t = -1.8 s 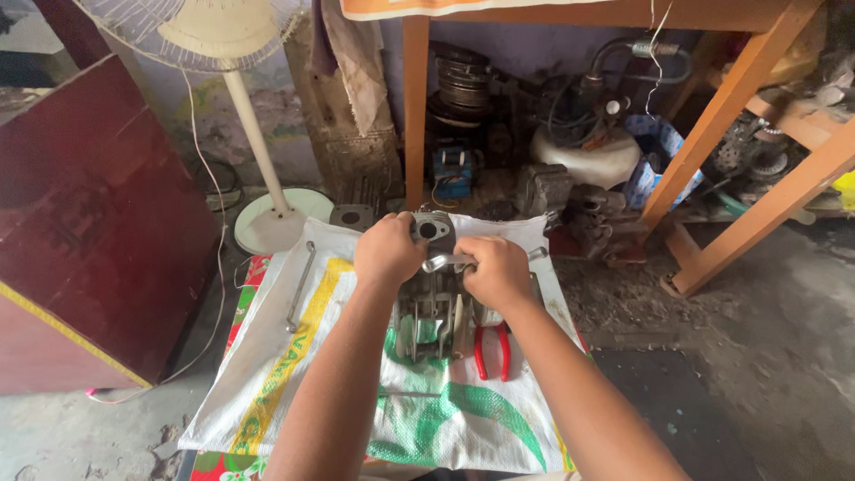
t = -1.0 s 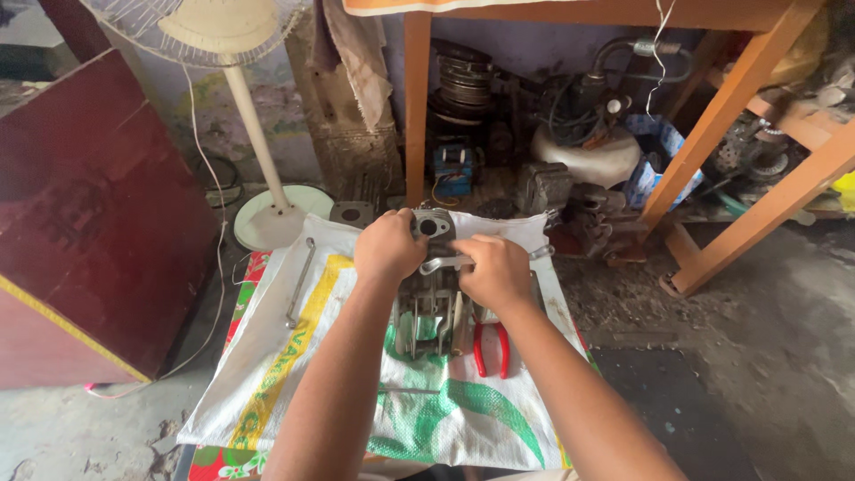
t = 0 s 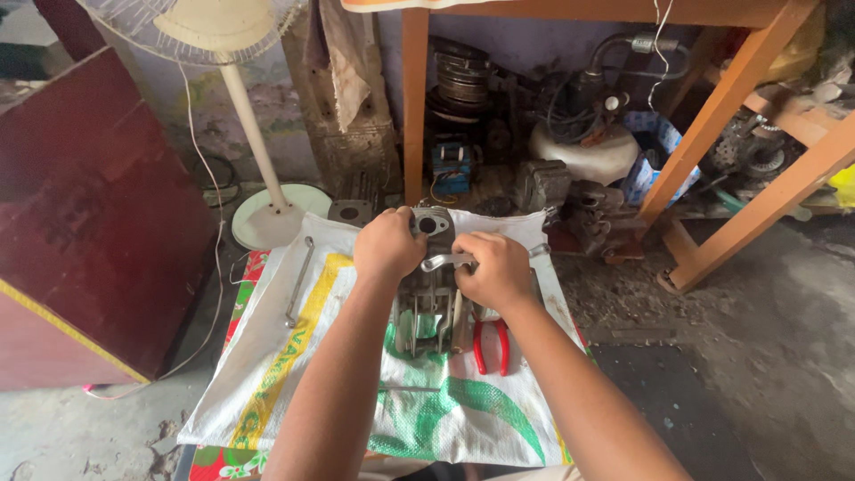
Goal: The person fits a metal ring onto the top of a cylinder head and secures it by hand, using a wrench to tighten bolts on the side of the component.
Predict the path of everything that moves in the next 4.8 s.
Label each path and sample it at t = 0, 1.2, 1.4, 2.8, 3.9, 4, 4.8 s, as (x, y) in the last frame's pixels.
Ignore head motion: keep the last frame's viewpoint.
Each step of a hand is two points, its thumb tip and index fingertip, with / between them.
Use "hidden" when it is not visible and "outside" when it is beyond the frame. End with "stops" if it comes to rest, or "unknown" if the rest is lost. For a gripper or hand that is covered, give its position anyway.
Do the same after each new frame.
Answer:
left hand: (423, 236)/(408, 222) (425, 237)/(409, 222) (424, 238)/(409, 223) (417, 235)/(408, 219) (417, 246)/(412, 217) (420, 249)/(415, 214) (413, 266)/(414, 237)

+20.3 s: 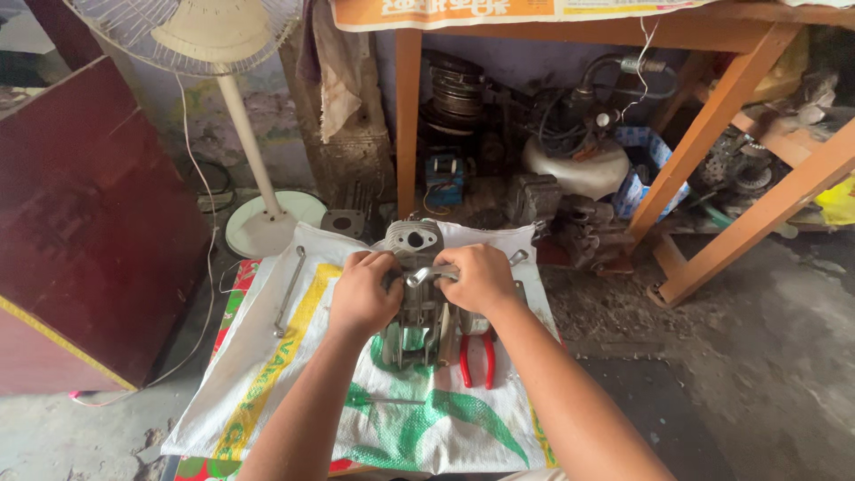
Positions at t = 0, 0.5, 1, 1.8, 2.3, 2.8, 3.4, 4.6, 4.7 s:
silver offset ring wrench: (468, 267) (468, 269) (468, 271) (482, 277) (501, 286) (482, 305) (469, 316) (461, 218) (460, 217)
right hand: (439, 281)/(437, 267) (439, 286)/(438, 266) (449, 281)/(434, 266) (475, 279)/(470, 269) (495, 292)/(484, 274) (477, 315)/(466, 294) (460, 309)/(445, 283) (451, 227)/(450, 231) (450, 222)/(452, 226)

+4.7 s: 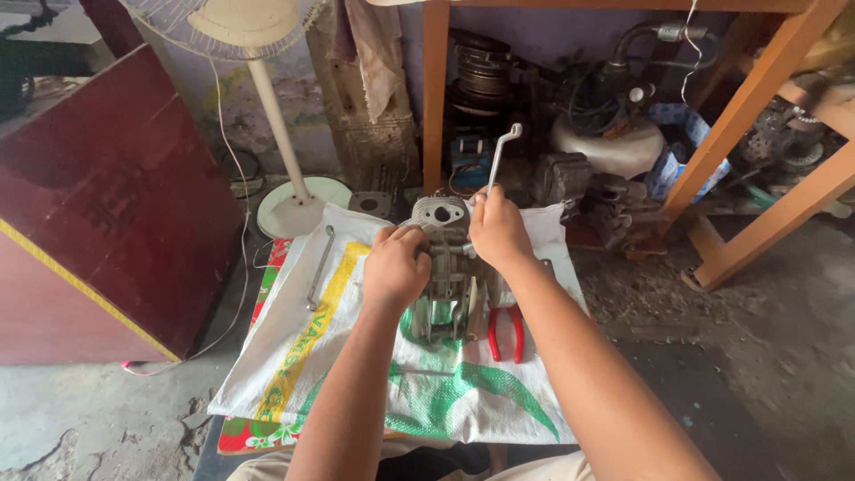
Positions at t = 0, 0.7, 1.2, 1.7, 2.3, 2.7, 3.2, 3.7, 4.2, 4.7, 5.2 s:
silver offset ring wrench: (489, 190) (488, 184) (498, 191) (496, 195) (505, 201) (502, 197) stops
left hand: (423, 256)/(423, 248) (422, 258)/(425, 246) (423, 257)/(426, 247) (425, 258)/(427, 247) (425, 258)/(427, 248) (426, 257)/(427, 247) (425, 256)/(427, 246) (424, 253)/(426, 244) (427, 252)/(430, 239) (437, 263)/(437, 251) (439, 261)/(443, 246)
right hand: (480, 195)/(481, 199) (477, 196)/(485, 197) (493, 200)/(476, 204) (487, 195)/(491, 208) (493, 203)/(495, 210) (488, 208)/(494, 206) (492, 207)/(497, 202) (488, 207)/(490, 202) (489, 199)/(486, 201) (486, 204)/(484, 208) (497, 170)/(500, 155)

